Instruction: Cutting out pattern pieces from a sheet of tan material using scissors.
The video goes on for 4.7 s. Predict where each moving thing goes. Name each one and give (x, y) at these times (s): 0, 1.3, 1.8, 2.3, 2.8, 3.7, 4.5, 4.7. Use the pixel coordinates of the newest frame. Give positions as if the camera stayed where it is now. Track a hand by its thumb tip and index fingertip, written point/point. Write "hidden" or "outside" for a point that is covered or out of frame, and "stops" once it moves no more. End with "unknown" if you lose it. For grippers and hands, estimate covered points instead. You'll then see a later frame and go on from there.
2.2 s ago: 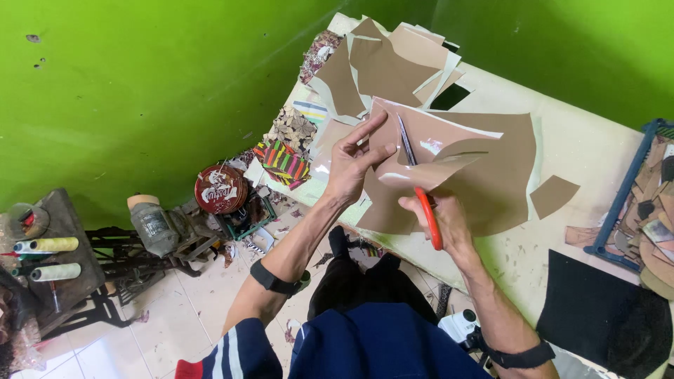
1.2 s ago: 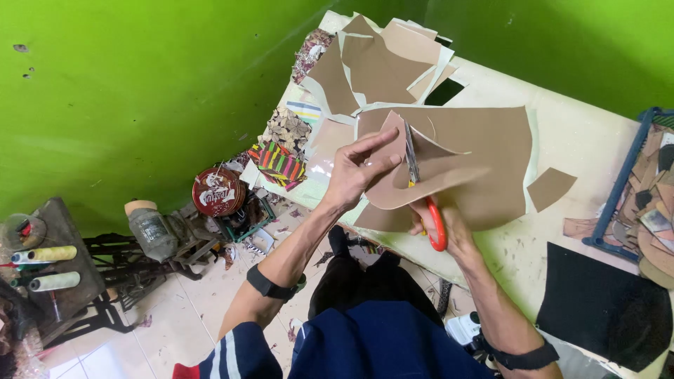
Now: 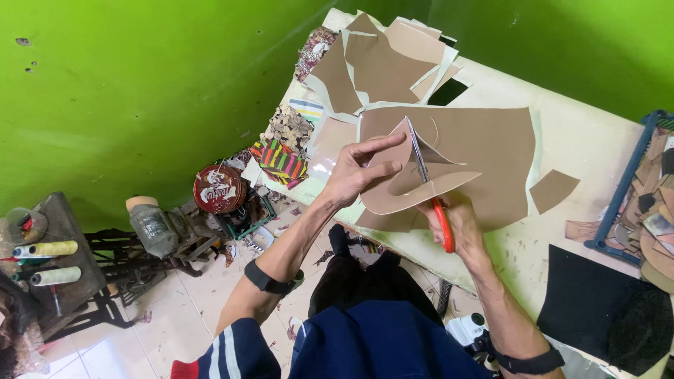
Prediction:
scissors with orange and yellow handles: (432, 194) (530, 149) (419, 202) (419, 198) (421, 196) (427, 198) (434, 201) (435, 202)
U-shaped tan pattern piece: (383, 187) (406, 140) (390, 114) (391, 117) (392, 116) (393, 119) (396, 125) (395, 126)
tan sheet with traced outlines and thin tail: (437, 166) (413, 187) stops
left hand: (396, 169)/(403, 139) (388, 145)/(407, 147) (373, 124)/(396, 119) (379, 131)/(400, 124) (379, 134)/(399, 125) (380, 133)/(402, 130) (385, 134)/(406, 134) (386, 136)/(407, 134)
right hand: (419, 203)/(425, 211) (477, 149)/(498, 150) (404, 219)/(415, 223) (403, 213)/(414, 220) (405, 212)/(416, 217) (409, 212)/(429, 225) (420, 218)/(443, 224) (421, 217)/(446, 229)

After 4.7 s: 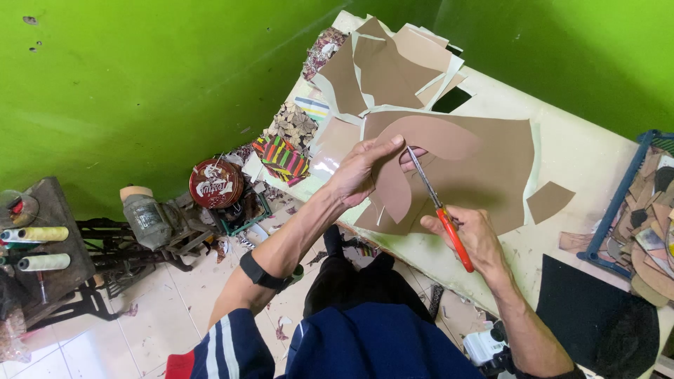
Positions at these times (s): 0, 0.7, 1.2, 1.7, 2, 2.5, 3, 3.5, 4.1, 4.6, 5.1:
scissors with orange and yellow handles: (438, 207) (441, 211) (442, 204) (440, 204) (440, 205) (445, 209) (444, 209) (446, 213) (447, 215) (449, 216) (481, 231)
U-shaped tan pattern piece: (405, 128) (410, 136) (412, 123) (406, 124) (410, 125) (414, 130) (416, 132) (417, 138) (415, 142) (422, 143) (468, 155)
left hand: (397, 138)/(417, 138) (402, 141)/(421, 144) (388, 145)/(413, 141) (388, 140)/(407, 141) (389, 139)/(409, 142) (391, 140)/(410, 146) (395, 142)/(411, 147) (397, 147)/(412, 153) (396, 149)/(412, 154) (399, 150)/(414, 158) (438, 158)/(446, 166)
right hand: (423, 222)/(447, 236) (427, 229)/(450, 233) (425, 222)/(452, 232) (422, 221)/(447, 232) (424, 219)/(451, 231) (426, 225)/(448, 230) (427, 226)/(447, 228) (429, 228)/(447, 232) (433, 231)/(461, 235) (433, 231)/(461, 236) (463, 249)/(485, 248)

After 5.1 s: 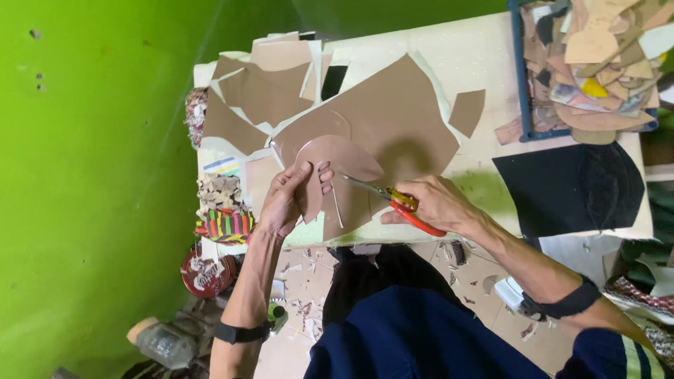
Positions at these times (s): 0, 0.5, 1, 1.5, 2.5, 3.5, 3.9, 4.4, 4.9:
scissors with orange and yellow handles: (392, 197) (464, 138) (452, 54) (418, 90) (361, 149) (358, 80) (348, 60) (387, 76) (357, 97)
U-shaped tan pattern piece: (330, 147) (415, 158) (419, 81) (448, 37) stops
tan sheet with traced outlines and thin tail: (342, 189) (342, 189) (342, 189) (342, 189) (334, 180) (330, 172) (300, 145) (270, 132) (230, 149)
left hand: (309, 167)/(324, 166) (388, 164)/(393, 163) (347, 163)/(349, 154) (311, 205)/(306, 199) (312, 231)/(284, 209) (258, 184)/(298, 171) (299, 185)/(301, 165) (275, 193)/(283, 164) (274, 192)/(275, 172)
right hand: (385, 224)/(407, 206) (437, 166)/(452, 157) (439, 85)/(447, 76) unknown

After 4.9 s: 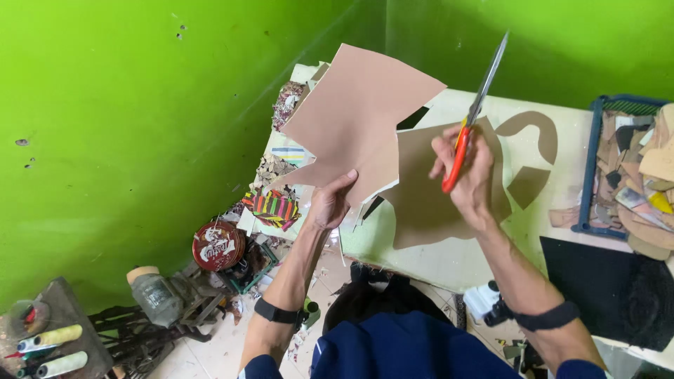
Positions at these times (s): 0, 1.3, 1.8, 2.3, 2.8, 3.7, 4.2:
scissors with orange and yellow handles: (467, 124) (396, 186) (399, 186) (402, 175) (404, 174) (413, 180) (398, 189)
tan sheet with traced outlines and thin tail: (356, 121) (352, 139) (354, 135) (364, 138) (368, 135) (372, 122) (379, 113)
left hand: (353, 175)/(358, 160) (349, 189)/(352, 180) (346, 186)/(351, 179) (350, 191)/(355, 188) (351, 189)/(356, 186) (339, 167)/(337, 148) (369, 145)/(361, 121)
right hand: (438, 144)/(446, 137) (379, 198)/(396, 207) (384, 199)/(399, 204) (388, 183)/(395, 195) (389, 183)/(401, 192) (403, 188)/(409, 202) (385, 200)/(391, 205)

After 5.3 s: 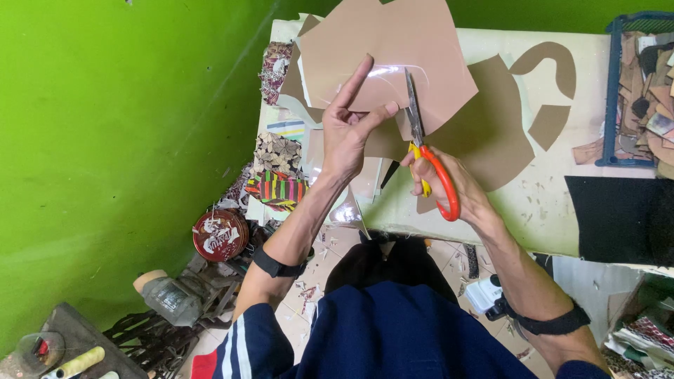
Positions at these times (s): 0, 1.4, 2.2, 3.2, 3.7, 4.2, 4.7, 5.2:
scissors with orange and yellow handles: (420, 147) (423, 149) (426, 149) (424, 152) (428, 156) (438, 163) (427, 172) (425, 170)
tan sheet with traced outlines and thin tail: (388, 61) (390, 48) (406, 58) (414, 71) (416, 75) (416, 83) (409, 102) (407, 111)
left hand: (392, 111)/(370, 59) (384, 106)/(360, 39) (393, 113)/(374, 44) (392, 123)/(379, 56) (388, 129)/(374, 58) (385, 137)/(379, 66) (373, 143)/(372, 84) (376, 149)/(374, 90)
right hand: (421, 158)/(410, 168) (414, 166)/(426, 176) (414, 166)/(423, 172) (415, 172)/(425, 177) (417, 174)/(428, 181) (426, 184)/(442, 187) (420, 194)/(430, 196) (419, 191)/(430, 193)

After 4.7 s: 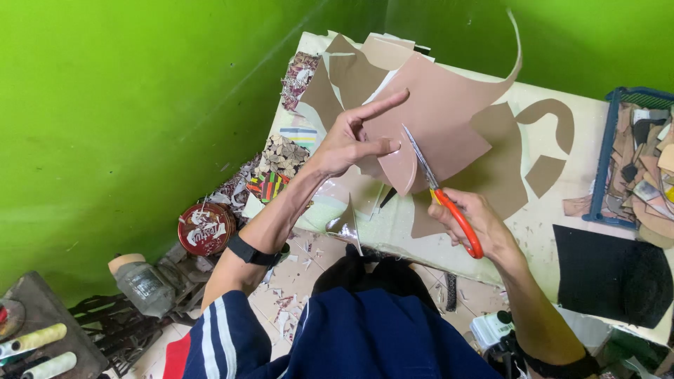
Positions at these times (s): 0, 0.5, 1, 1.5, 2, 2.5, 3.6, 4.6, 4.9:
scissors with orange and yellow handles: (436, 189) (434, 188) (431, 196) (424, 200) (428, 196) (431, 192) (429, 203) (465, 218) (466, 218)
tan sheet with traced outlines and thin tail: (434, 121) (431, 128) (417, 129) (417, 140) (408, 131) (404, 119) (390, 140) (466, 147) (467, 144)
left hand: (394, 152)/(403, 99) (396, 158)/(403, 104) (377, 150)/(393, 117) (376, 169)/(405, 127) (376, 161)/(393, 118) (386, 155)/(391, 107) (367, 161)/(389, 125) (439, 173)/(469, 134) (443, 170)/(470, 131)
right hand: (426, 208)/(433, 214) (425, 206)/(434, 211) (424, 215)/(437, 221) (420, 223)/(422, 225) (421, 219)/(429, 222) (422, 213)/(428, 213) (426, 224)/(433, 222) (454, 237)/(461, 236) (459, 239)/(465, 240)

